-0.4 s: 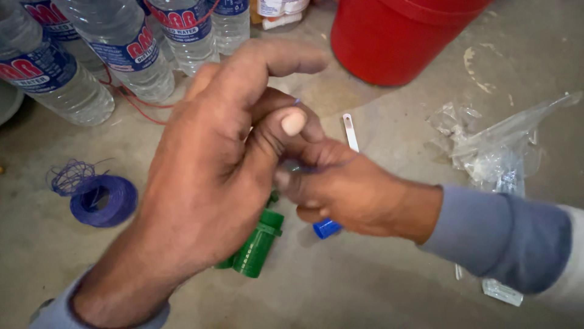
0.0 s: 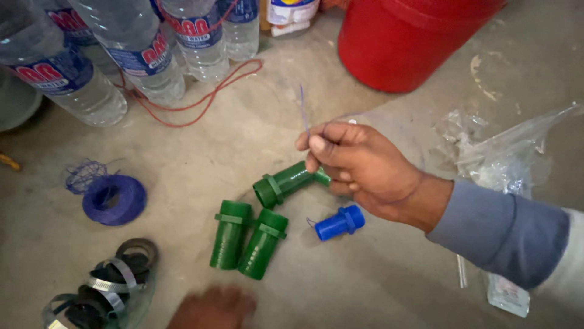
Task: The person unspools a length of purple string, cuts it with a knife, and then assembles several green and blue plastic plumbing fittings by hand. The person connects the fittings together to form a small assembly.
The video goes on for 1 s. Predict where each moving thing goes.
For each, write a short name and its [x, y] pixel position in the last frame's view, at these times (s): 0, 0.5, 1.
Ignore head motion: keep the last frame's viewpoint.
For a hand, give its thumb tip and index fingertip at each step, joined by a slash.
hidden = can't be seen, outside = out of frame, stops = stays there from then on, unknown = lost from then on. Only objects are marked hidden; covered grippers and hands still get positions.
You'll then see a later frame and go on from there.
cut length of purple string: [307, 128] [309, 170] [315, 169]
blue plastic pipe fitting: hidden [232, 283] [243, 181]
left hand: [260, 281]/[253, 261] [232, 255]/[224, 256] [220, 167]/[238, 170]
right hand: [314, 145]/[301, 149] [308, 183]/[305, 187] [326, 174]/[324, 178]

